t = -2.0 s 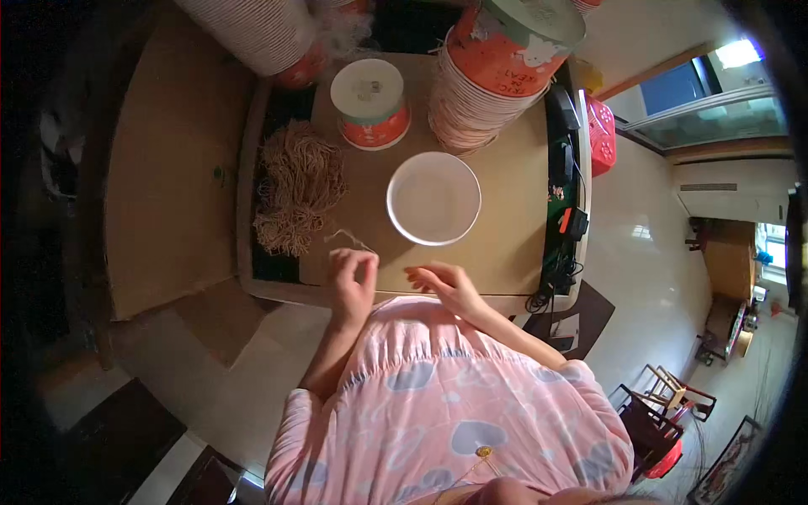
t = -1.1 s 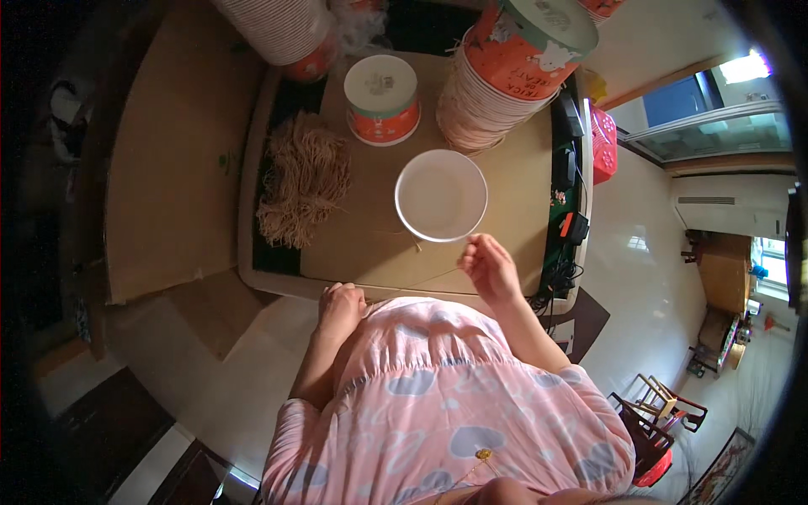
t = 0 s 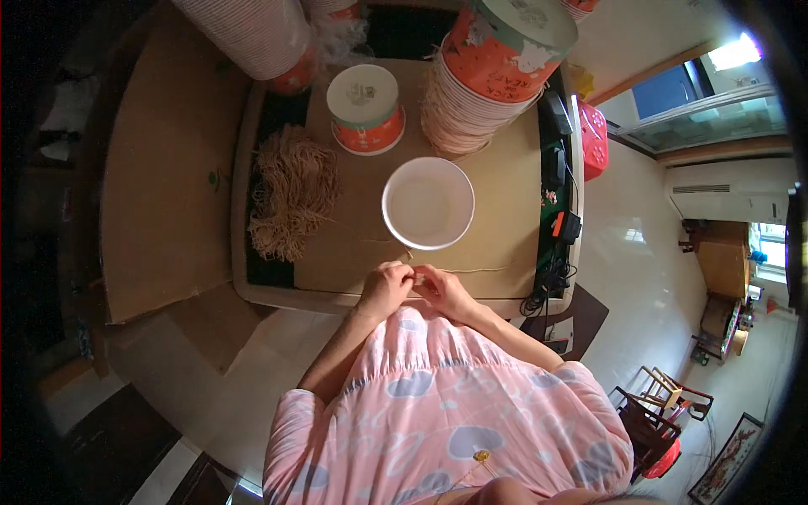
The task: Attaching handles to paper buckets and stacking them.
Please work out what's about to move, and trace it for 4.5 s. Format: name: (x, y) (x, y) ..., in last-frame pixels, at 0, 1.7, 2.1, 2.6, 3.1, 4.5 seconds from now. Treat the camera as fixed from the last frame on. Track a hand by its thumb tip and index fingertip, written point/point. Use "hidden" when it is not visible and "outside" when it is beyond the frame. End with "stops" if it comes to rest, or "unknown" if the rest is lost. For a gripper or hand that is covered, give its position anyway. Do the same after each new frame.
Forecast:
orange paper bucket: (428, 203) (393, 216) (394, 218) (396, 216) (404, 218) (399, 235)
beige twine handle: (417, 270) (435, 253) (435, 256) (436, 258) (446, 245) (440, 240)
left hand: (410, 278)/(408, 277) (413, 251)/(415, 234) (416, 253)/(420, 236) (424, 252)/(430, 236) (435, 249)/(438, 234) (426, 229)/(432, 235)
right hand: (418, 290)/(414, 276) (435, 262)/(436, 257) (438, 262)/(438, 257) (440, 255)/(440, 248) (452, 247)/(451, 231) (448, 244)/(449, 239)

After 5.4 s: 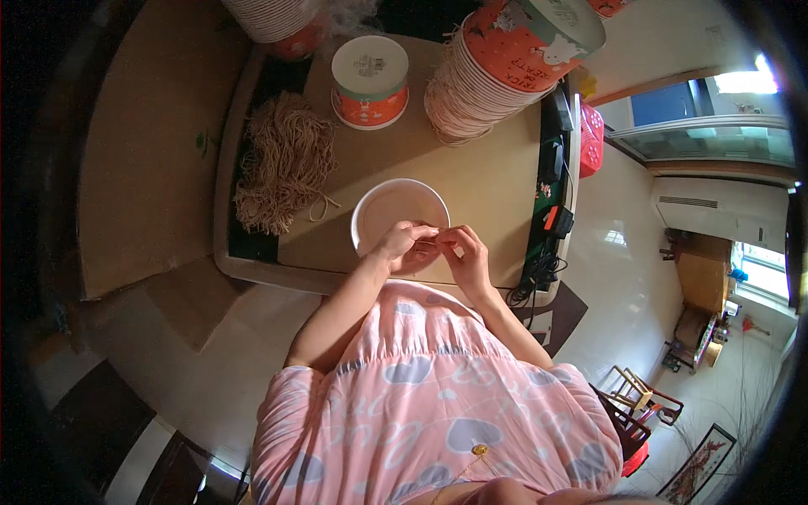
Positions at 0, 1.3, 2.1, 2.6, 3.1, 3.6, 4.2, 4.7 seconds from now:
orange paper bucket: (399, 221) (388, 233) stops
left hand: (434, 230)/(440, 233) (435, 250)/(432, 248) (431, 241)/(427, 239) (428, 240)/(425, 237) (432, 243)/(427, 241) (421, 244)/(419, 241) (422, 242)/(425, 237) (421, 243)/(420, 243)
right hand: (442, 245)/(441, 238) (444, 239)/(452, 231) (438, 241)/(447, 225) (440, 239)/(449, 224) (439, 240)/(449, 224) (438, 241)/(444, 223) (435, 246)/(433, 225) (435, 246)/(433, 227)

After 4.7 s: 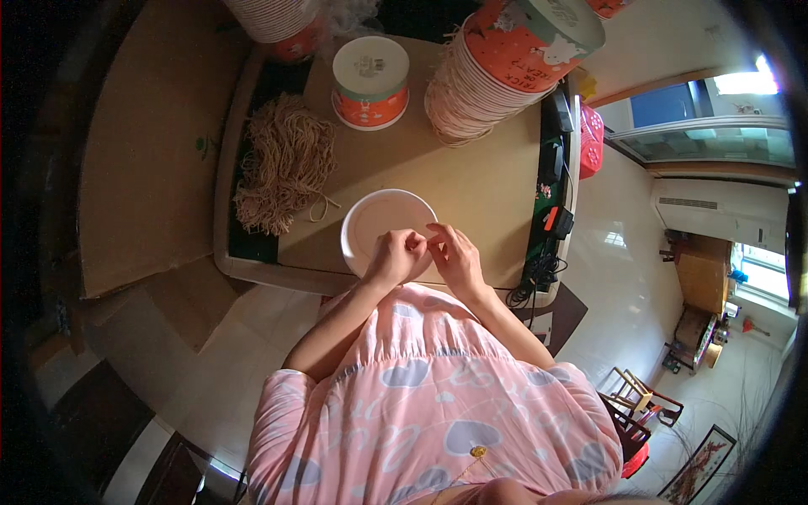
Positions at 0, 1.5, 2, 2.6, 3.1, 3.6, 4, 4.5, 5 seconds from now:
orange paper bucket: (389, 231) (393, 226) (394, 224) (391, 223) (387, 221) (408, 216) (431, 199) (431, 199) (393, 185)
beige twine handle: (427, 242) (419, 244) (420, 242) (425, 237) (435, 254) (432, 232) (439, 184) (435, 224) (386, 187)
left hand: (420, 243)/(419, 243) (417, 247)/(416, 250) (415, 236)/(408, 238) (420, 238)/(414, 237) (444, 272)/(438, 274) (408, 249)/(418, 235) (411, 221)/(427, 213) (390, 226)/(397, 218) (405, 212)/(406, 204)
right hand: (434, 246)/(432, 227) (428, 246)/(432, 243) (428, 248)/(431, 246) (429, 248)/(432, 242) (436, 256)/(440, 249) (462, 218)/(460, 215) (474, 179)/(469, 170) (464, 229)/(457, 219) (468, 241)/(469, 214)

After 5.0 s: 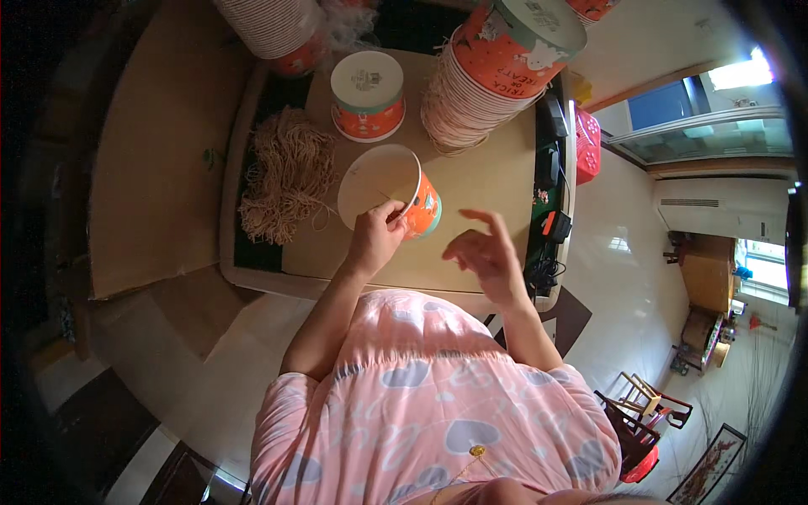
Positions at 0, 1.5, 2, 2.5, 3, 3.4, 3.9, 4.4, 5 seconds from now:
orange paper bucket: (391, 193) (409, 206) (410, 205) (409, 205) (409, 207) (410, 205) (412, 201) (412, 202) (404, 208)
beige twine handle: (385, 196) (406, 209) (417, 217) (419, 219) (415, 219) (437, 223) (434, 225) (433, 229) (386, 216)
left hand: (404, 219)/(405, 211) (427, 251)/(434, 239) (433, 234)/(434, 226) (436, 241)/(430, 240) (412, 228)/(404, 201) (431, 243)/(431, 237) (426, 232)/(427, 235) (435, 234)/(432, 232) (430, 222)/(435, 230)
right hand: (463, 244)/(464, 218) (451, 247)/(453, 237) (439, 233)/(442, 231) (451, 234)/(447, 216) (449, 227)/(448, 224) (449, 225)/(448, 221) (445, 224)/(444, 221) (442, 232)/(442, 228) (442, 236)/(440, 225)

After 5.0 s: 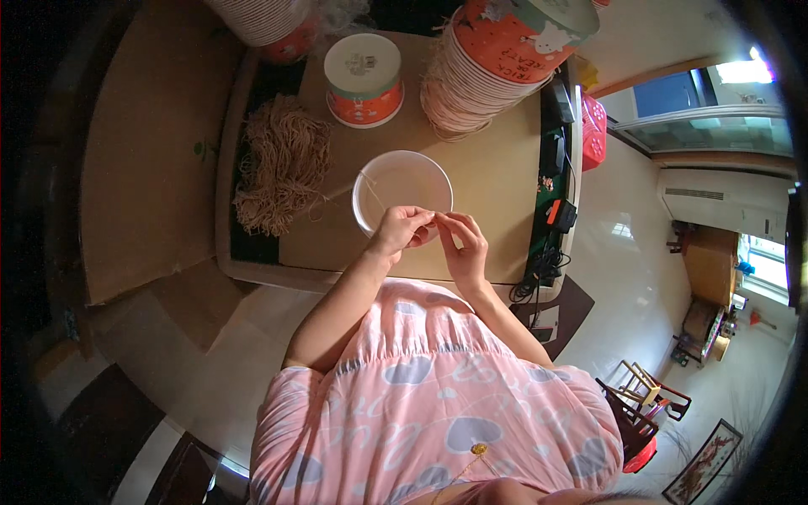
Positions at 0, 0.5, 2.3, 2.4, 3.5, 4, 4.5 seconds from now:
orange paper bucket: (403, 197) (403, 196) (402, 197) (403, 197) (402, 198) (397, 218) (426, 242)
beige twine handle: (384, 206) (382, 203) (377, 210) (376, 211) (378, 211) (445, 231) (432, 220)
left hand: (431, 212)/(436, 220) (432, 221)/(435, 220) (416, 223)/(415, 218) (416, 224)/(415, 216) (420, 219)/(423, 225) (440, 236)/(437, 240) (381, 226)/(383, 205)
right hand: (443, 227)/(440, 215) (442, 224)/(442, 218) (433, 228)/(434, 222) (433, 228)/(434, 222) (435, 231)/(436, 224) (450, 234)/(453, 228) (464, 218)/(464, 211)

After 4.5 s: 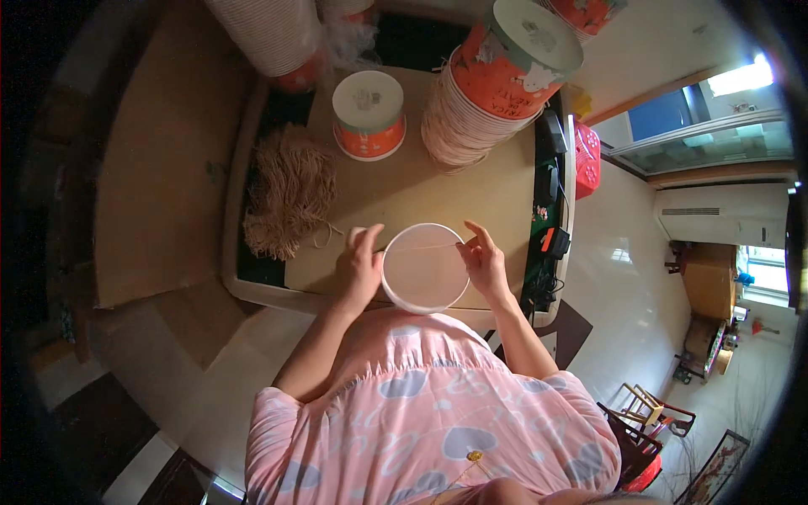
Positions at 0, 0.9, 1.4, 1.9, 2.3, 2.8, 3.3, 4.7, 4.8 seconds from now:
orange paper bucket: (425, 268) (470, 149) (535, 38) (526, 56) stops
beige twine handle: (432, 247) (499, 210) (516, 101) hidden hidden hidden hidden hidden hidden
orange paper bucket: (369, 114) (369, 114) (369, 114) (369, 114) (369, 114) (369, 114) (377, 131) (387, 181) (402, 204)
left hand: (384, 253)/(386, 233) (374, 161)/(388, 115) (466, 38)/(483, 5) (429, 109)/(438, 80) (462, 52)/(465, 5) (364, 85)/(354, 71) (339, 112)/(338, 114) (336, 177)/(330, 167) (327, 214)/(322, 206)
right hand: (461, 246)/(461, 239) (559, 184)/(553, 138) (584, 84)/(595, 53) (527, 139)/(548, 117) (606, 93)/(617, 66) (485, 147)/(481, 136) (408, 155)/(405, 157) (452, 198)/(444, 193) (451, 234)/(449, 223)

